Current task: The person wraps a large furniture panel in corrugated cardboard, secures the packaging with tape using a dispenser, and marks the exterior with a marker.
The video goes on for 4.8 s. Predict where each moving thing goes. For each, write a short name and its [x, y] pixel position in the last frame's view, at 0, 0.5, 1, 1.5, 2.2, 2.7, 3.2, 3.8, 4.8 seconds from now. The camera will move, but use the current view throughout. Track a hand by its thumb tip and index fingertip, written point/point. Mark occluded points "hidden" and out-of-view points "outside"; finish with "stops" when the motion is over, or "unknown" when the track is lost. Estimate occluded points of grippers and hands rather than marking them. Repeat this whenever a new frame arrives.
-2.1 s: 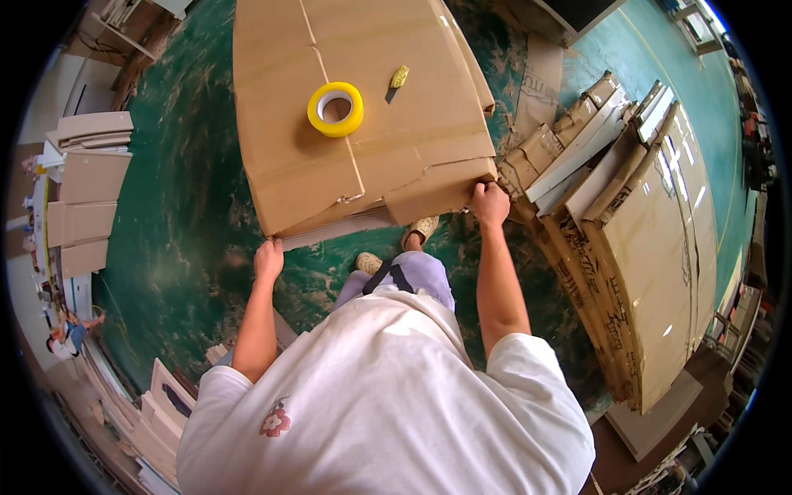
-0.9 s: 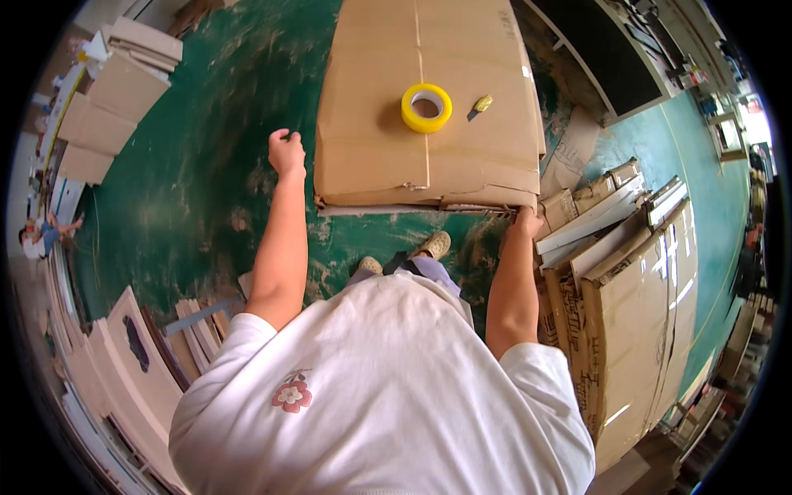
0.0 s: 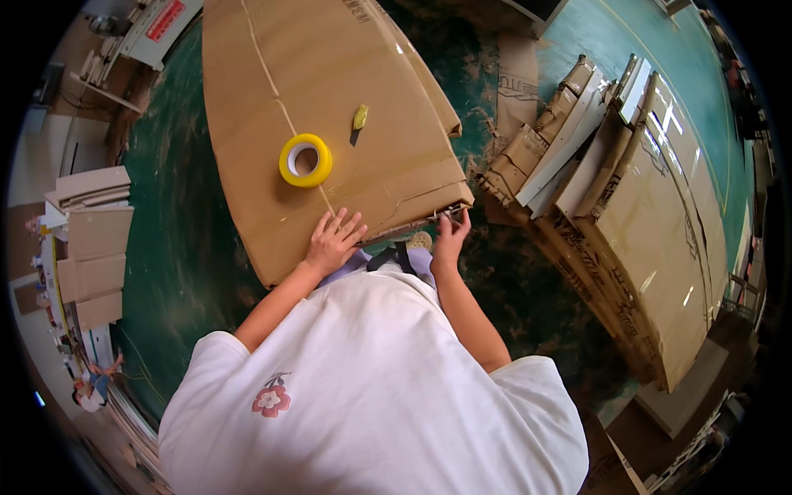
yellow packing tape roll: [306, 160] [306, 160] [338, 182] [344, 175] [357, 192] [352, 194] [356, 210] [376, 209] [379, 87]
left hand: [355, 250]/[364, 228] [331, 216]/[335, 199] [335, 217]/[332, 201] [364, 206]/[354, 195] [379, 221]/[368, 211] [376, 223]/[364, 214] [365, 243]/[357, 227] [387, 212]/[372, 209] [388, 100]/[392, 83]
right hand: [442, 214]/[467, 210] [468, 182]/[478, 193] [381, 149]/[384, 145] [361, 161]/[370, 158] [376, 170]/[382, 166] [377, 170]/[381, 170] [387, 192]/[385, 187] [497, 210]/[501, 211] [431, 209]/[423, 212]

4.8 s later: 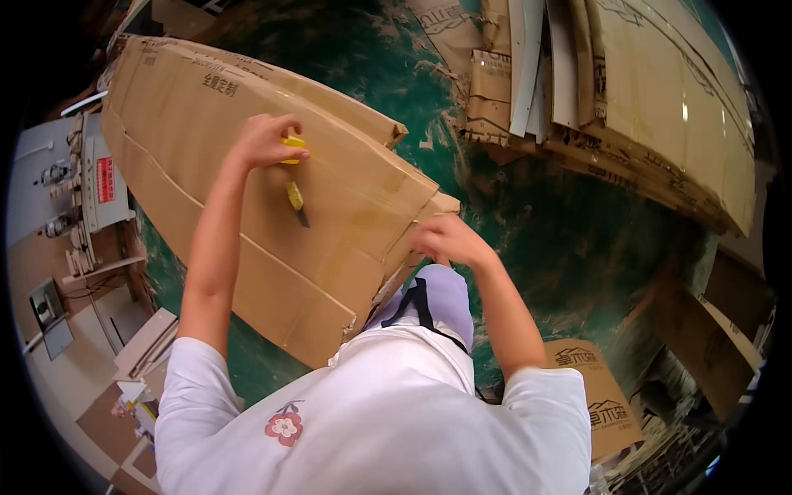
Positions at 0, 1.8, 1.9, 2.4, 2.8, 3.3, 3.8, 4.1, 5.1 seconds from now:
yellow packing tape roll: [290, 148] [371, 383] [356, 381] [224, 251] [233, 269] [245, 267] [283, 362] [309, 423] [213, 304]
yellow utility knife: [297, 202] [297, 202] [297, 202] [297, 202] [297, 202] [264, 240] [252, 233] stops
left hand: [307, 155]/[301, 131] [394, 425]/[398, 409] [382, 429]/[385, 414] [258, 253]/[242, 241] [254, 263]/[252, 251] [247, 261]/[250, 254] [284, 361]/[286, 342] [322, 453]/[320, 444] [236, 302]/[236, 294]
right hand: [422, 235]/[418, 240] [373, 286]/[372, 281] [362, 290]/[361, 285] [345, 327]/[347, 330] [284, 181]/[288, 160] [264, 228]/[273, 224] [445, 294]/[448, 295] [327, 311]/[326, 308] [236, 223]/[247, 214]

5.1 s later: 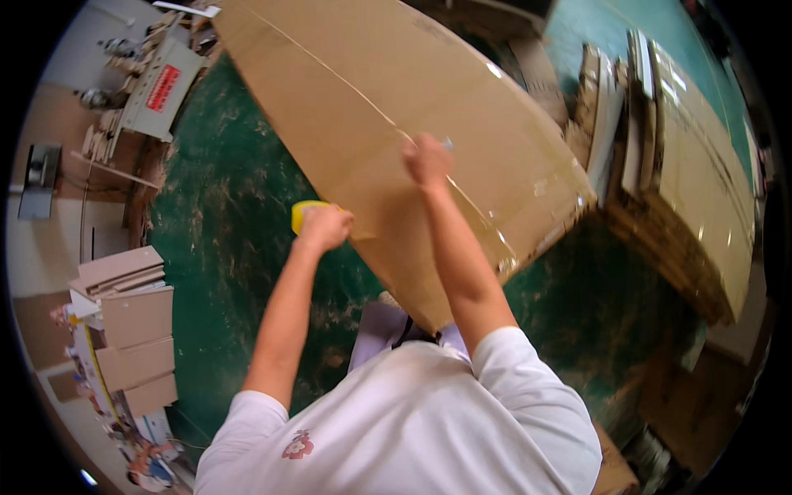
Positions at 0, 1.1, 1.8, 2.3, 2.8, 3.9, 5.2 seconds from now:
yellow packing tape roll: [312, 219] [350, 237] [281, 235] [489, 333] hidden hidden outside
yellow utility knife: [443, 146] [418, 251] [340, 225] hidden hidden hidden outside
left hand: [348, 228]/[349, 221] [378, 230]/[383, 226] [275, 202]/[283, 206] [438, 234]/[429, 215] [431, 230]/[423, 204] [483, 91]/[452, 93] [392, 35]/[362, 28]
right hand: [406, 144]/[416, 144] [444, 238]/[435, 237] [345, 206]/[337, 212] [524, 320]/[513, 324] [499, 425]/[496, 430] [625, 207]/[625, 209] outside

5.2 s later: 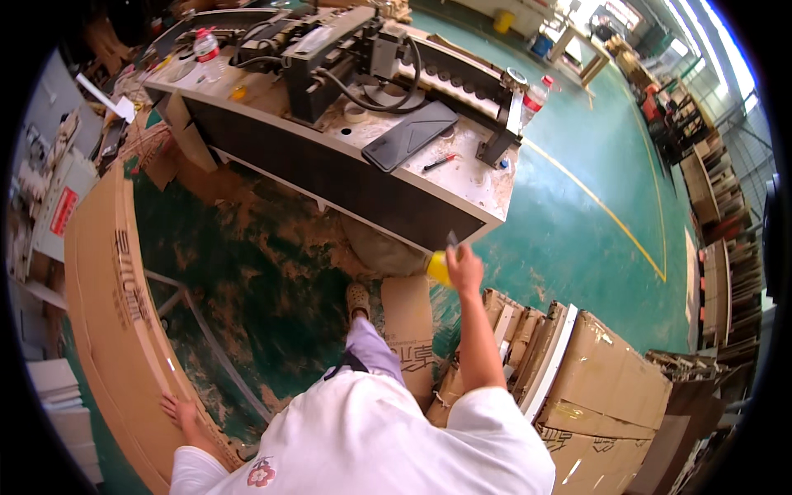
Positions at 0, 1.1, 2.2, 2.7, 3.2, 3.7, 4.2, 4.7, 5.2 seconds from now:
yellow packing tape roll: [442, 267] hidden hidden hidden hidden hidden hidden [476, 178] [476, 178]
yellow utility knife: [453, 245] hidden hidden hidden hidden hidden hidden hidden [476, 184]
black marker with red cap: [438, 162] [346, 211] [120, 376] [122, 359] [110, 404] [139, 441] [188, 449] [255, 366] [436, 186]
left hand: [191, 402]/[163, 393] [281, 333]/[272, 331] [215, 453]/[211, 462] [193, 440]/[188, 448] [173, 442]/[179, 445] [159, 448]/[161, 452] [227, 450]/[210, 457] [248, 466]/[226, 469] [288, 437]/[274, 433]
right hand: [447, 250]/[457, 251] [336, 205]/[334, 203] [121, 381]/[123, 382] [134, 357]/[127, 357] [133, 412]/[135, 413] [138, 442]/[139, 443] [193, 451]/[194, 447] [261, 372]/[260, 368] [428, 199]/[436, 179]

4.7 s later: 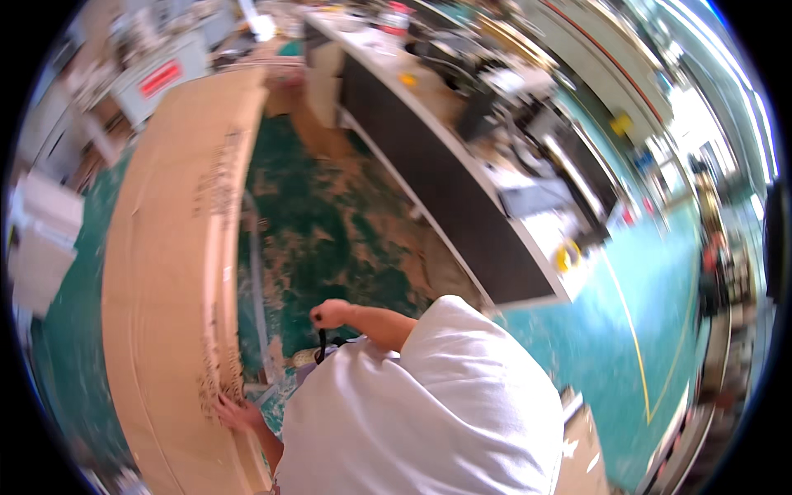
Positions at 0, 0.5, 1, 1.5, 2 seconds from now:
black marker with red cap: [318, 318] [538, 252] hidden hidden hidden
left hand: [239, 402]/[216, 393] [297, 395]/[285, 385] [308, 393]/[296, 387] [346, 432]/[340, 431] [372, 481]/[374, 478]
right hand: [316, 326]/[315, 321] [528, 256]/[541, 244] [486, 248]/[489, 246] [313, 324]/[308, 322] [199, 376]/[187, 366]

